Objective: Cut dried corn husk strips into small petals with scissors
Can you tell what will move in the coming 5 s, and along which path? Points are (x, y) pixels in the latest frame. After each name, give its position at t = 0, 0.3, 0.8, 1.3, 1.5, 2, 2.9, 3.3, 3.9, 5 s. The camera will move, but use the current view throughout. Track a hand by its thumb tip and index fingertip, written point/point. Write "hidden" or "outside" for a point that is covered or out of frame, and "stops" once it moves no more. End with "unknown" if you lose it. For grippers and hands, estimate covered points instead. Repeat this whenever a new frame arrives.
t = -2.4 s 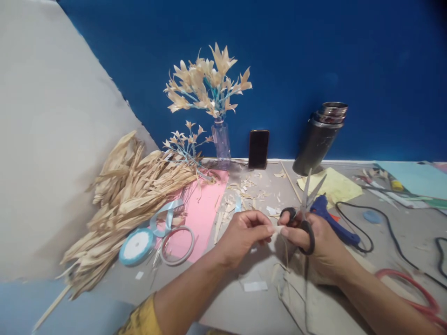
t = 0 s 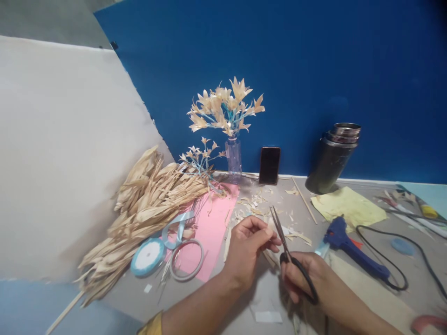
black-handled scissors: (286, 248) (284, 250) (284, 250) (283, 247) (282, 246) (290, 244) (288, 247) (299, 235) (319, 225) (325, 222)
small corn husk petal: (272, 227) (272, 228) (272, 228) (272, 226) (272, 227) (278, 232) (278, 230) (282, 242) (292, 247) (297, 255)
left hand: (275, 229)/(268, 233) (277, 229)/(269, 235) (278, 230)/(271, 236) (276, 230)/(269, 237) (276, 230)/(269, 238) (280, 233)/(274, 236) (280, 235)/(275, 239) (283, 236)/(275, 238) (297, 249)/(289, 252) (304, 264)/(290, 264)
right hand: (277, 263)/(293, 288) (272, 265)/(290, 286) (274, 264)/(291, 287) (269, 263)/(289, 282) (271, 264)/(291, 284) (282, 254)/(293, 281) (284, 260)/(298, 286) (282, 251)/(291, 260) (294, 240)/(297, 237) (306, 243)/(301, 244)

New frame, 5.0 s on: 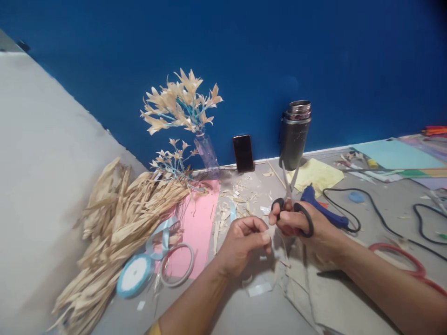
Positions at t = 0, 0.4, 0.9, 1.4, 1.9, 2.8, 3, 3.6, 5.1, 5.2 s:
black-handled scissors: (289, 195) (289, 203) (293, 204) (271, 216) (262, 232) (261, 229) (260, 229) (283, 208) (269, 238) (269, 238)
small corn husk petal: (271, 231) (269, 234) (266, 218) (253, 216) (246, 216) (248, 213) (248, 213) (265, 228) (239, 215) (239, 215)
left hand: (276, 237)/(267, 241) (269, 232)/(264, 235) (270, 226)/(264, 225) (256, 216)/(254, 223) (250, 219)/(247, 224) (251, 215)/(248, 222) (251, 215)/(248, 222) (267, 228)/(262, 232) (246, 222)/(241, 224) (246, 222)/(240, 223)
right hand: (275, 218)/(274, 220) (270, 231)/(275, 222) (267, 222)/(274, 217) (262, 232)/(270, 240) (257, 252)/(273, 265) (252, 246)/(268, 258) (252, 251)/(271, 260) (267, 226)/(270, 221) (274, 267)/(289, 270) (273, 267)/(289, 269)

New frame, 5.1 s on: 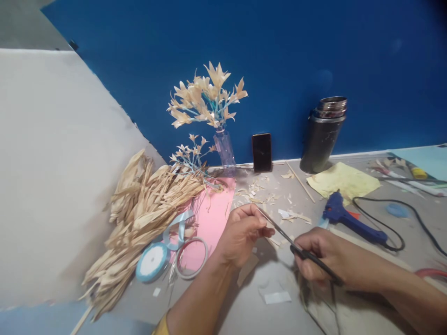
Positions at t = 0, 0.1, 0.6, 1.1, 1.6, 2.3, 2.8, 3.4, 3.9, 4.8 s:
black-handled scissors: (292, 243) (292, 243) (305, 213) (317, 211) (361, 198) (422, 161) (351, 179) (325, 195) (289, 257) (289, 256)
small corn husk petal: (261, 214) (262, 214) (273, 218) (291, 234) (283, 212) (286, 171) hidden hidden hidden hidden
dried corn husk strip: (247, 270) (247, 270) (247, 270) (247, 270) (247, 270) (247, 270) (247, 270) (254, 264) (264, 235) (258, 226)
left hand: (269, 222)/(262, 224) (269, 222)/(262, 223) (275, 218)/(268, 222) (286, 221)/(290, 234) (292, 208)/(285, 217) (291, 158)/(287, 157) (248, 224)/(247, 229) (248, 269)/(247, 268) (263, 248)/(246, 229) (262, 224)/(262, 228)
right hand: (298, 275)/(315, 280) (296, 275)/(315, 280) (290, 239)/(297, 236) (292, 236)/(297, 227) (332, 220)/(328, 217) (374, 175)/(380, 183) (328, 190)/(331, 201) (308, 211)/(314, 218) (301, 291)/(308, 280) (304, 260)/(311, 266)

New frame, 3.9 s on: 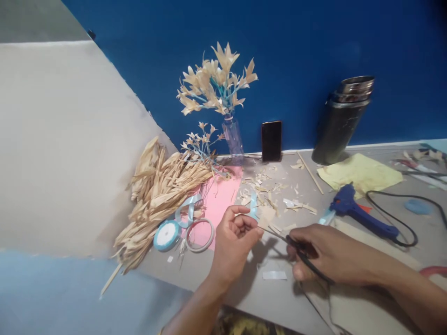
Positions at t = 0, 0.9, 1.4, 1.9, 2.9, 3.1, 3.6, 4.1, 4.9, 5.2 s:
black-handled scissors: (288, 241) (289, 241) (309, 205) (307, 207) (313, 202) (312, 200) (307, 211) (303, 208) (314, 194) (309, 199)
dried corn husk strip: (265, 219) (260, 210) (286, 216) (290, 211) (291, 212) (291, 209) (289, 220) (288, 220) (296, 215) (294, 215)
left hand: (262, 230)/(248, 213) (263, 209)/(263, 213) (294, 222)/(287, 215) (289, 214)/(292, 205) (292, 216)/(284, 228) (289, 218)/(290, 217) (275, 221)/(273, 230) (277, 219)/(278, 227) (295, 216)/(290, 221) (297, 221)/(288, 223)
right hand: (296, 270)/(304, 262) (304, 246)/(310, 252) (289, 223)/(293, 215) (299, 218)/(297, 213) (300, 213)/(301, 209) (300, 215)/(301, 211) (301, 220)/(304, 219) (298, 223)/(301, 219) (298, 218)/(298, 210) (296, 221)/(296, 213)

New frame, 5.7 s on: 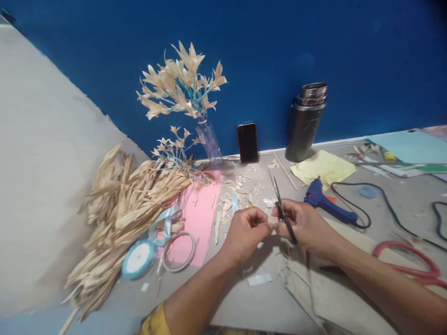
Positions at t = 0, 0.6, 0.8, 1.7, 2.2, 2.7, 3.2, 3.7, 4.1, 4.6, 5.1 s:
black-handled scissors: (281, 207) (277, 209) (282, 203) (284, 201) (291, 195) (281, 208) (281, 206) (276, 216) (278, 214) (275, 217) (288, 195)
dried corn husk strip: (273, 221) (273, 220) (264, 215) (253, 209) (270, 214) (269, 220) (268, 219) (267, 222) (269, 224) (267, 222) (269, 215)
left hand: (273, 227)/(268, 229) (277, 228)/(272, 229) (271, 220)/(263, 223) (257, 209)/(251, 205) (271, 218)/(270, 224) (271, 222)/(272, 235) (266, 223)/(267, 235) (261, 228)/(266, 235) (264, 227)/(267, 237) (265, 226)/(267, 237) (262, 216)/(270, 208)
right hand: (278, 229)/(276, 221) (276, 225)/(280, 222) (277, 221)/(277, 218) (274, 220)/(275, 214) (273, 214)/(278, 207) (274, 222)/(276, 222) (278, 218)/(275, 214) (278, 226)/(278, 224) (278, 226)/(277, 224) (279, 224)/(278, 224) (272, 214)/(275, 212)

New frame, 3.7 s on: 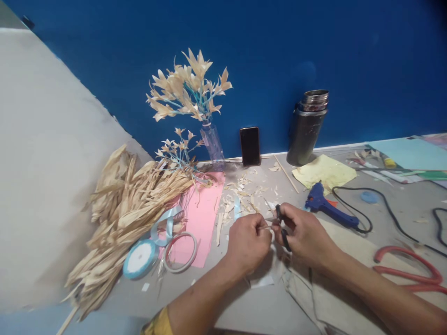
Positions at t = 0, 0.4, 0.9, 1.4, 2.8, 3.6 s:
black-handled scissors: (279, 219) (280, 216) (277, 219) (291, 197) (269, 211) (283, 198)
dried corn husk strip: (270, 224) (271, 226) (270, 224) (272, 217) (256, 193) (257, 196)
left hand: (263, 230)/(268, 237) (267, 229)/(270, 239) (267, 228)/(269, 239) (265, 217)/(273, 209) (261, 198)/(256, 200) (260, 200)/(256, 203)
right hand: (280, 228)/(281, 226) (280, 228)/(280, 226) (281, 227)/(281, 226) (275, 216)/(278, 214) (264, 232)/(273, 242) (270, 213)/(272, 223)

